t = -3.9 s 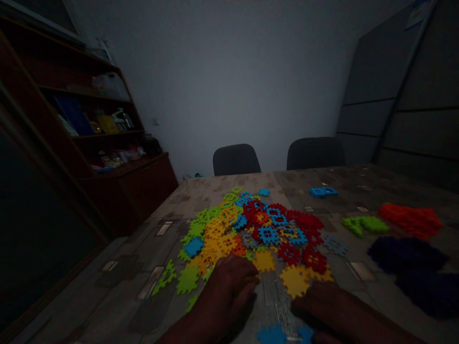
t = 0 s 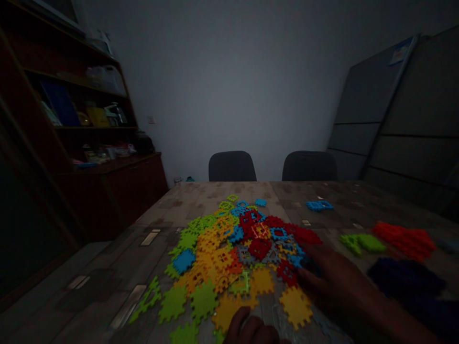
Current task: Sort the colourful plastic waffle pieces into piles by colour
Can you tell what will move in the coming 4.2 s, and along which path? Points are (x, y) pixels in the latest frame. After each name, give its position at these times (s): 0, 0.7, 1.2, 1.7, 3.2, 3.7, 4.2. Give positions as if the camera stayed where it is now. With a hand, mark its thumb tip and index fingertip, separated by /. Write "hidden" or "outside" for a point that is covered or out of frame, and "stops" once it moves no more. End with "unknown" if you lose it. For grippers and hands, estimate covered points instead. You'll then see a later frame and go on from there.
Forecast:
blue arch waffle piece: (296, 256) (299, 307) outside outside outside stops
blue open-frame waffle piece: (279, 233) (279, 233) (279, 233) (279, 233) (292, 238) (289, 253) (318, 277)

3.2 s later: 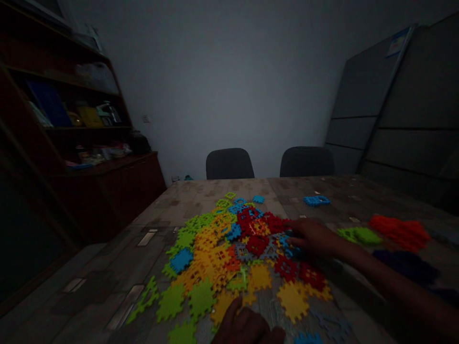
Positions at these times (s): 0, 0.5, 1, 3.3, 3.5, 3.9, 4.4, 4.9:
blue open-frame waffle piece: (290, 234) (287, 249) (315, 272) outside outside outside hidden hidden
blue lattice waffle piece: (284, 245) (284, 245) (284, 245) (289, 247) (290, 247) (290, 255) outside outside
right hand: (290, 242)/(280, 229) (298, 257)/(273, 238) (312, 277)/(297, 258) (295, 258)/(280, 235) (294, 259)/(280, 235) (291, 267)/(276, 233) outside/(246, 326) (265, 343)/(245, 330)

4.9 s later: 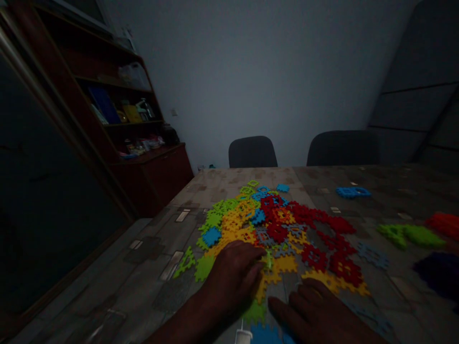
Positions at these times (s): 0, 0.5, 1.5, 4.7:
blue window waffle piece: (258, 217) (258, 217) (251, 229) (248, 228)
left hand: (257, 263)/(266, 255) (221, 236)/(227, 223) (248, 226)/(247, 228) unknown
right hand: (289, 317)/(270, 302) (317, 305)/(292, 281) (324, 290)/(298, 266) (254, 234)/(248, 221)

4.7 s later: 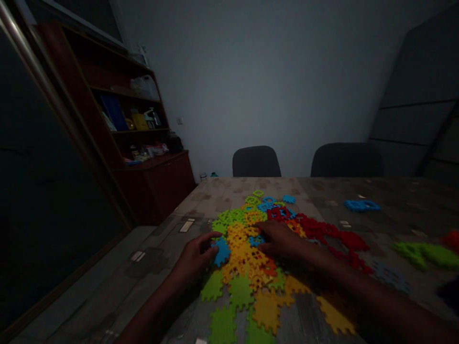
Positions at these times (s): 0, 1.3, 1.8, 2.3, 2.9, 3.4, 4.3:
blue window waffle piece: (256, 241) (254, 242) (256, 241) (296, 281) (341, 343) outside outside
right hand: (262, 248)/(255, 233) (254, 246)/(250, 234) (258, 250)/(249, 228) (308, 300)/(279, 242) outside/(323, 292) outside/(307, 310) outside/(299, 310)

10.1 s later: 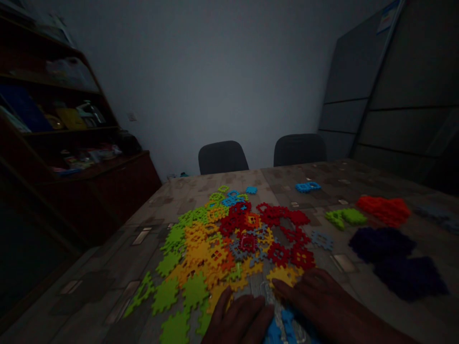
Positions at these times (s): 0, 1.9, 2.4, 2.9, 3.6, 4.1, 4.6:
right hand: (290, 322)/(270, 286) (344, 239)/(318, 199) (322, 185)/(308, 166) unknown

